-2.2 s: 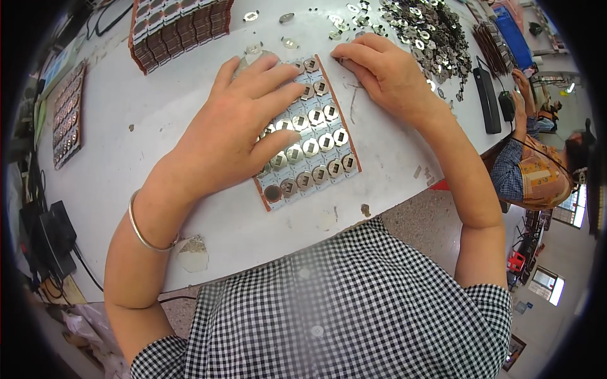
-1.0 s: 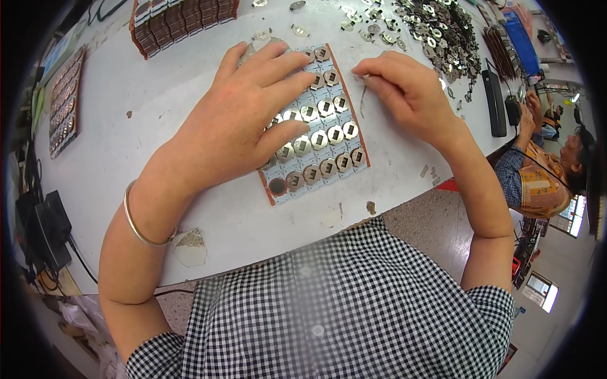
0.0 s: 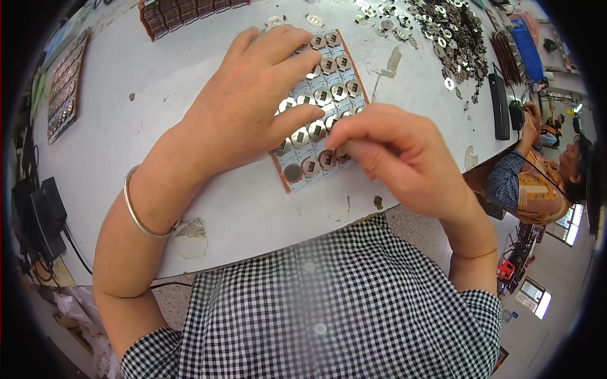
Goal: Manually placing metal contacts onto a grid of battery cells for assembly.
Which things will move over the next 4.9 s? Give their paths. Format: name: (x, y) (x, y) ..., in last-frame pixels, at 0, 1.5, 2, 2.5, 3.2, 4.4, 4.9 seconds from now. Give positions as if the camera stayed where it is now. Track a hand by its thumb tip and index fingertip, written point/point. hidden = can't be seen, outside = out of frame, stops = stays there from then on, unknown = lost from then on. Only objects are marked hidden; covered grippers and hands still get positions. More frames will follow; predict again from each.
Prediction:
cell grid panel filled with metal contacts: (314, 109) (314, 109) (314, 109) (314, 109) (314, 109) (314, 109) (321, 93)
small oval metal contact: (340, 152) (290, 175) (287, 172) (284, 168) (284, 168) (284, 168) (264, 162)
left hand: (302, 107)/(316, 54) (308, 98)/(313, 51) (306, 105)/(313, 54) (308, 127)/(327, 74) (288, 105)/(313, 56) (290, 97)/(317, 48) (284, 96)/(325, 13)
right hand: (351, 147)/(334, 142) (304, 178)/(289, 161) (304, 184)/(292, 168) (307, 33)/(278, 26) (420, 94)/(409, 71) (406, 73)/(399, 59) (361, 108)/(332, 94)

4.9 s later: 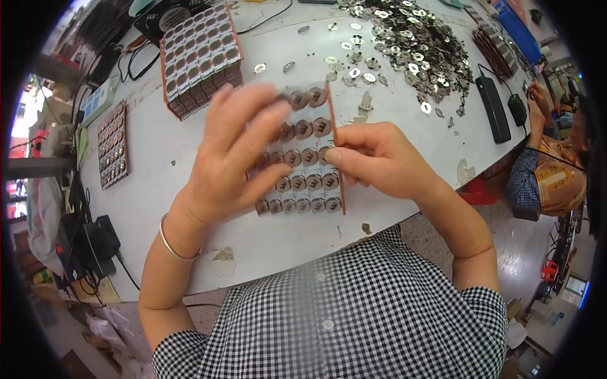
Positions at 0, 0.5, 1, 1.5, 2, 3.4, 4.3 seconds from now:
cell grid panel filled with metal contacts: (297, 154) (266, 167) (254, 164) (252, 169) (251, 174) hidden hidden
cell grid panel with bare dark cells: (199, 49) (199, 49) (199, 49) (199, 49) (199, 49) (195, 48) (186, 49)
left hand: (276, 159)/(280, 103) (229, 130)/(223, 87) (222, 128)/(206, 74) (205, 133)/(204, 92) (222, 145)/(224, 105) (198, 87)/(191, 54) (173, 94)/(173, 68)
right hand: (328, 159)/(311, 151) (292, 207)/(276, 169) (289, 225)/(270, 182) (289, 238)/(274, 196) (283, 250)/(267, 205) (365, 124)/(367, 98) (365, 114)/(362, 103)

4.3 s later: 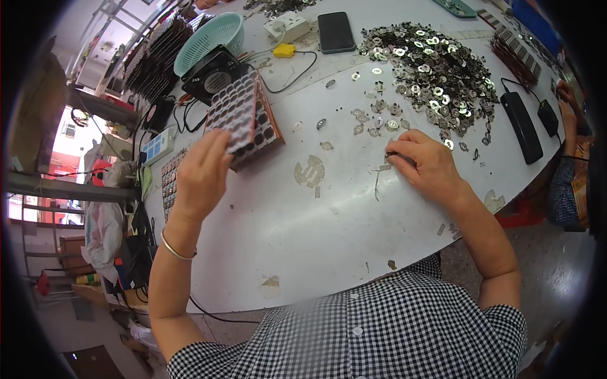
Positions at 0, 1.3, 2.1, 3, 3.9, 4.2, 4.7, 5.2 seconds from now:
cell grid panel with bare dark cells: (232, 114) (340, 219) (337, 222) stops
small oval metal contact: (391, 154) (376, 170) (364, 179) stops
left hand: (227, 154)/(223, 133) (381, 270)/(377, 215) (383, 274)/(374, 214) (381, 271)/(377, 213) (384, 270)/(376, 215) stops
right hand: (394, 158)/(390, 149) (387, 169)/(384, 168) (371, 175)/(373, 175) (369, 175)/(368, 171) (369, 181)/(364, 171) (368, 184)/(363, 169) (370, 184)/(362, 166) (370, 179)/(359, 152)

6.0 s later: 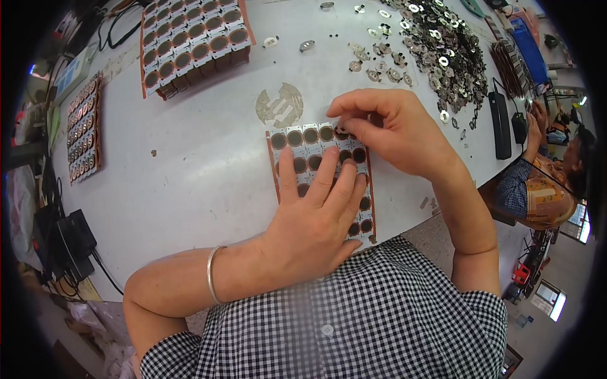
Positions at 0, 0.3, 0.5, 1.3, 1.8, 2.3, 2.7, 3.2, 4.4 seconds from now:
small oval metal contact: (306, 45) (306, 45) (306, 45) (306, 45) (306, 45) (306, 45) (306, 45) (306, 45) (333, 128)
right hand: (348, 121)/(332, 109) (351, 125)/(328, 104) (353, 124)/(329, 102) (347, 120)/(340, 102) (348, 129)/(344, 110) (343, 138)/(339, 122) (341, 137)/(340, 120) (343, 100)/(335, 80) (337, 123)/(330, 115)

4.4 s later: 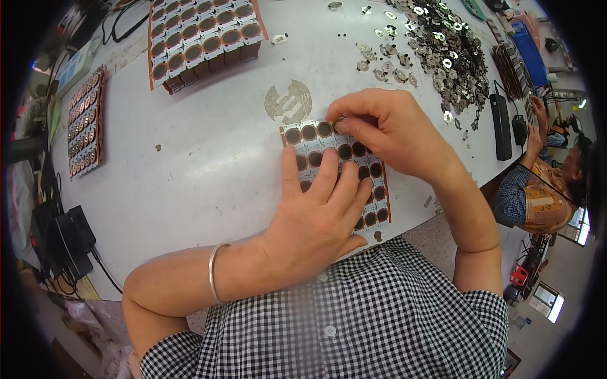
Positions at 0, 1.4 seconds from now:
small oval metal contact: (280, 39) (329, 108)
right hand: (343, 121)/(336, 113) (335, 110)/(329, 92)

